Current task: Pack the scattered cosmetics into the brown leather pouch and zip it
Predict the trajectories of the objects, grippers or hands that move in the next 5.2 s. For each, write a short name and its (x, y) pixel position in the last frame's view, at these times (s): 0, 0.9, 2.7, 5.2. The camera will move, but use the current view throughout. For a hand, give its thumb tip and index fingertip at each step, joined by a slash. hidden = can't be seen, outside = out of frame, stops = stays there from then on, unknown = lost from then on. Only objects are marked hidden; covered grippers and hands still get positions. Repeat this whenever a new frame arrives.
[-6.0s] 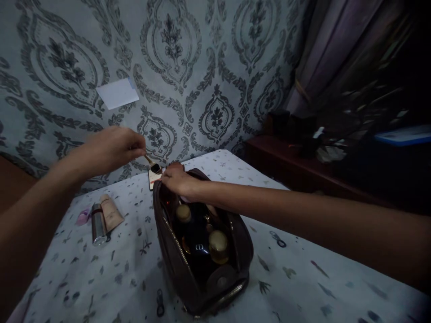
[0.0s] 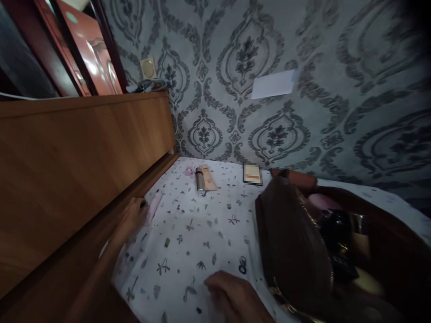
round dark green jar: (142, 207) (142, 204) (189, 212) hidden
left hand: (146, 206)/(146, 203) (141, 207)/(144, 200) (202, 218)/(197, 207) (330, 226)/(314, 208)
right hand: (220, 290)/(203, 286) (214, 275)/(210, 282) (218, 289)/(201, 273) unknown

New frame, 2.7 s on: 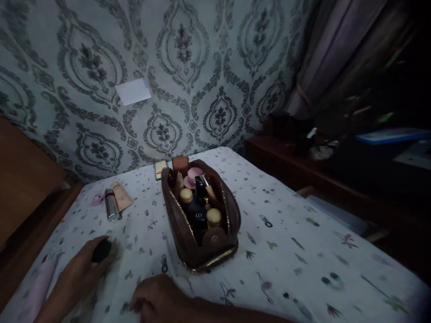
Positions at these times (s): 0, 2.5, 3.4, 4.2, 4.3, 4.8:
round dark green jar: (102, 250) hidden (190, 183) stops
left hand: (110, 251)/(107, 240) (195, 189)/(188, 181) (187, 201)/(190, 196) (196, 196)/(193, 188) (200, 187)/(192, 185) (143, 218)/(131, 234)

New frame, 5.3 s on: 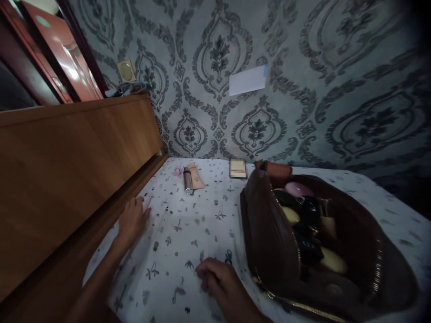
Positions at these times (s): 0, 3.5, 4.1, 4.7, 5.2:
plain pale pink tube: (145, 205) (313, 218) (296, 230) (287, 238) (281, 230)
left hand: (149, 208)/(147, 205) (324, 199)/(336, 210) (288, 199)/(286, 212) (280, 211)/(282, 223) (273, 204)/(281, 221)
right hand: (207, 276)/(199, 281) (264, 305)/(269, 242) (264, 299)/(267, 244) (267, 299)/(267, 246) (275, 303)/(279, 248)

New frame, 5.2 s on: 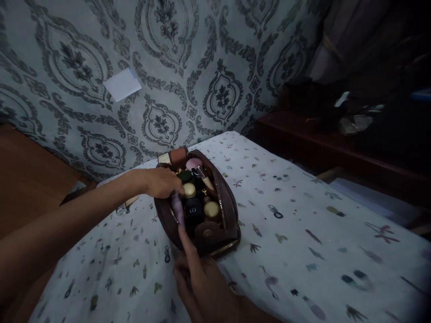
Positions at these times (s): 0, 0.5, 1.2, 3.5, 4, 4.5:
silver bottle with red band: hidden hidden (114, 199) (115, 232) stops
left hand: (169, 190)/(178, 199) (174, 185)/(178, 195) (124, 206)/(127, 203) (109, 196)/(103, 195) (108, 198)/(103, 197) (95, 212)/(100, 213)
right hand: (178, 274)/(174, 226) (181, 260)/(174, 227) (180, 257)/(183, 220) unknown

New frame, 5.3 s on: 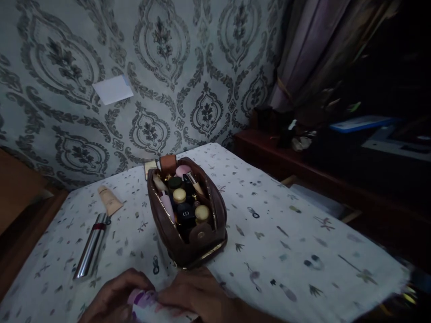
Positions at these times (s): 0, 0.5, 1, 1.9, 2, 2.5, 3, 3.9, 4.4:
white and pink cartoon cream tube: (158, 310) (193, 272) (205, 240) (222, 194) (212, 192) (178, 180) (189, 185) (196, 204) (184, 189)
right hand: outside/(150, 298) (195, 286)/(183, 269) unknown

